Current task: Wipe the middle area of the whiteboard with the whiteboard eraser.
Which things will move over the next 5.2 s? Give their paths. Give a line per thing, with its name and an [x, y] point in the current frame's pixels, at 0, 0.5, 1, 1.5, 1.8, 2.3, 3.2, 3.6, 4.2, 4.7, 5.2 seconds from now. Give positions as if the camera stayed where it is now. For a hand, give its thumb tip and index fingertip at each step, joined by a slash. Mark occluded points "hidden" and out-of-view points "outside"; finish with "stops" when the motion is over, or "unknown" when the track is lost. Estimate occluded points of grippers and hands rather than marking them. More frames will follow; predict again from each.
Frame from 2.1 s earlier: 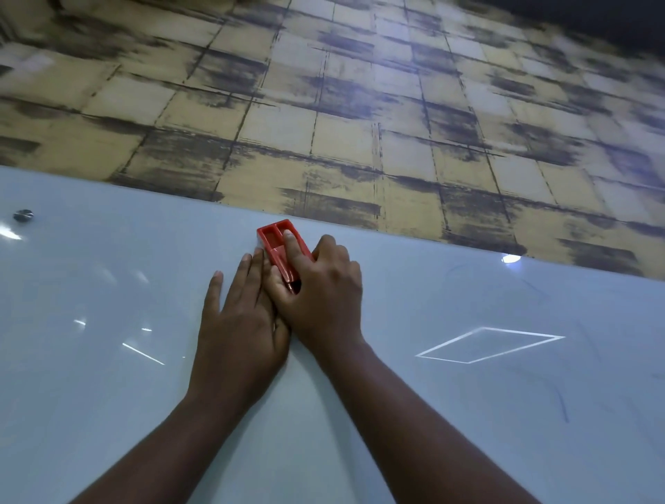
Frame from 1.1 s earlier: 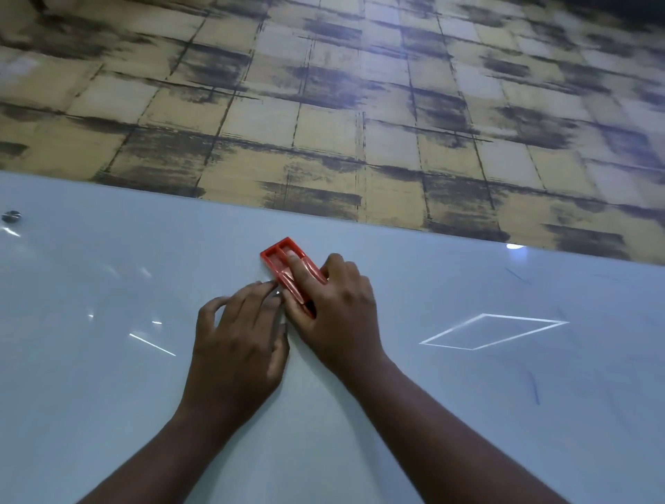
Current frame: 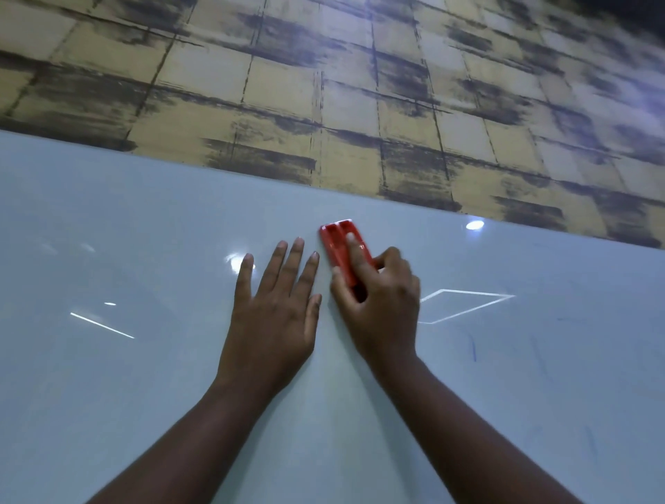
red whiteboard eraser: [350, 258] [421, 297] [503, 347] [491, 437] [573, 414] outside outside outside outside outside outside
left hand: [313, 295]/[306, 252] [311, 319]/[297, 270] [327, 361]/[322, 311] [374, 399]/[363, 346] [368, 460]/[355, 400] outside/[353, 446] outside outside outside outside outside
right hand: [339, 270]/[359, 234] [418, 310]/[430, 276] [496, 363]/[500, 331] [506, 462]/[484, 413] [577, 434]/[587, 391] outside outside outside outside outside outside

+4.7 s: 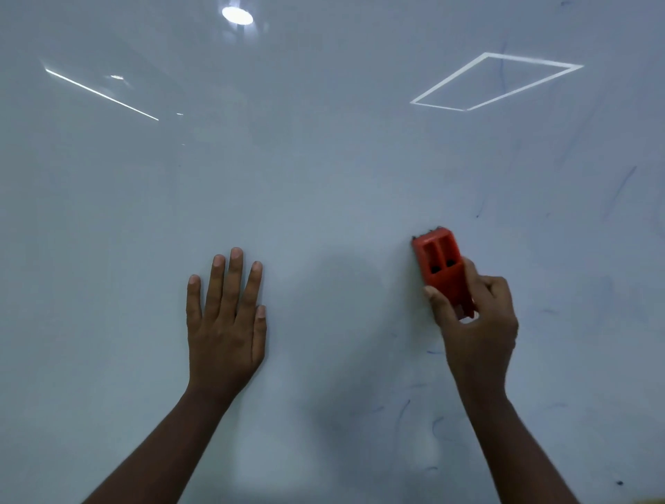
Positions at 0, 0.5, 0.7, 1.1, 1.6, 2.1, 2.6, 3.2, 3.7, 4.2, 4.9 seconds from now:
red whiteboard eraser: [445, 272] [346, 339] [311, 382] [426, 364] [327, 401] [433, 387] [348, 423] [427, 463] [405, 446] outside [349, 477]
left hand: [253, 304]/[246, 261] [257, 316]/[246, 274] [256, 325]/[246, 283] [258, 349]/[245, 309] [267, 364]/[249, 326] [270, 379]/[253, 343] [275, 390]/[256, 354] [276, 405]/[259, 369] [278, 416]/[260, 381] [281, 437]/[266, 402] [283, 460]/[271, 420]
right hand: [432, 291]/[467, 260] [338, 364]/[360, 334] [311, 399]/[326, 364] [411, 379]/[438, 361] [316, 420]/[343, 390] [424, 402]/[448, 386] [333, 444]/[366, 415] [424, 462]/[433, 464] [401, 448]/[408, 447] [360, 499]/outside [352, 468]/[350, 477]

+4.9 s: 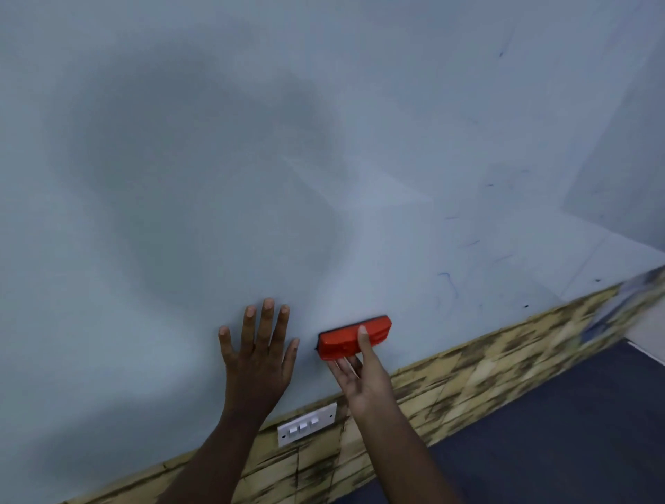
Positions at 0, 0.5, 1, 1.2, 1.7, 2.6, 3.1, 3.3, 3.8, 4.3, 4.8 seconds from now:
red whiteboard eraser: [353, 339] [385, 331] [422, 362] [423, 363] [442, 340] [479, 301] [436, 277] [424, 284] [489, 284] [493, 283] [428, 244]
left hand: [289, 338]/[275, 306] [329, 330]/[329, 296] [388, 318]/[373, 283] [384, 323]/[372, 287] [389, 326]/[378, 291] [384, 236]/[385, 198] [388, 237]/[388, 200] [388, 237]/[388, 200] [387, 251]/[387, 216] stops
right hand: [357, 331]/[351, 339] [390, 325]/[387, 328] [430, 354]/[415, 367] [429, 357]/[415, 368] [451, 334]/[443, 340] [488, 295]/[489, 295] [430, 289]/[449, 264] [422, 297]/[437, 270] [493, 286]/[494, 289] [505, 275]/[501, 282] [427, 255]/[445, 224]

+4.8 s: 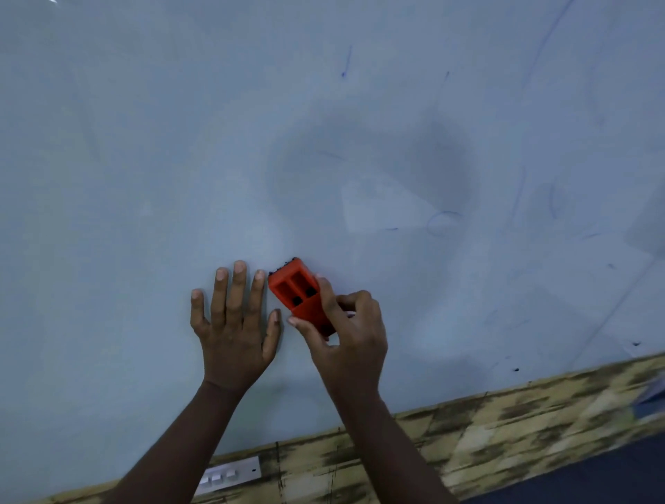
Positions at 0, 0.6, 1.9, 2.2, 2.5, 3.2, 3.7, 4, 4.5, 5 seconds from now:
red whiteboard eraser: [303, 298] [475, 217] [297, 128] [255, 126] outside outside outside outside outside outside
left hand: [270, 305]/[250, 267] [183, 141]/[125, 67] [193, 153]/[132, 82] [185, 164]/[132, 95] [116, 19]/outside outside outside outside outside unknown
right hand: [299, 312]/[330, 274] [460, 217]/[497, 204] [283, 149]/[326, 100] [255, 141]/[294, 78] outside outside outside outside outside outside

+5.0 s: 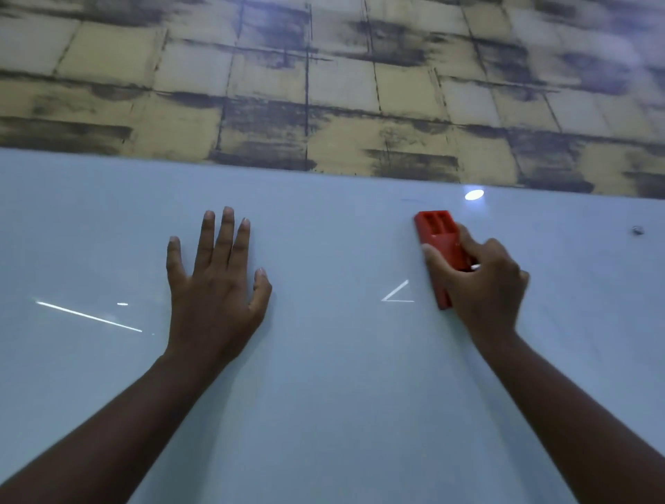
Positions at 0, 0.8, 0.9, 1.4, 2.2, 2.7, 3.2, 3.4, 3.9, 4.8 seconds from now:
red whiteboard eraser: [443, 253] [253, 207] [262, 208] [485, 214] [355, 283] [377, 237] [445, 251] [498, 238] [499, 265] [540, 313]
left hand: [253, 272]/[234, 223] [256, 270]/[235, 227] [252, 270]/[232, 228] [249, 274]/[231, 228] [300, 335]/[270, 283] [298, 334]/[265, 285] [381, 324]/[355, 273] [424, 319]/[400, 272] [430, 322]/[407, 274] [430, 354]/[408, 304]
right hand: [435, 243]/[466, 224] [234, 209]/[272, 182] [245, 212]/[281, 184] [474, 199]/[507, 193] [362, 297]/[354, 248] [369, 248]/[379, 214] [446, 256]/[457, 221] [498, 238]/[511, 209] [497, 273]/[507, 240] [531, 328]/[543, 293]

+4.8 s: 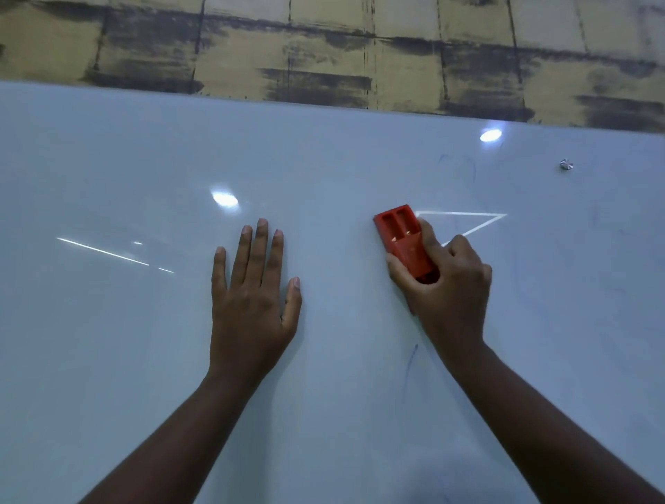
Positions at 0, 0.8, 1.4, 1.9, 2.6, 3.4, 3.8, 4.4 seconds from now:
red whiteboard eraser: [406, 246] [457, 265] [359, 402] [474, 401] [480, 473] outside outside outside
left hand: [286, 281]/[269, 233] [279, 333]/[262, 283] [279, 381]/[260, 329] [282, 427]/[259, 377] outside/[258, 461] outside outside outside
right hand: [389, 260]/[417, 227] [444, 271]/[474, 237] [363, 420]/[379, 362] [460, 414]/[495, 373] [477, 497]/[512, 451] outside outside outside

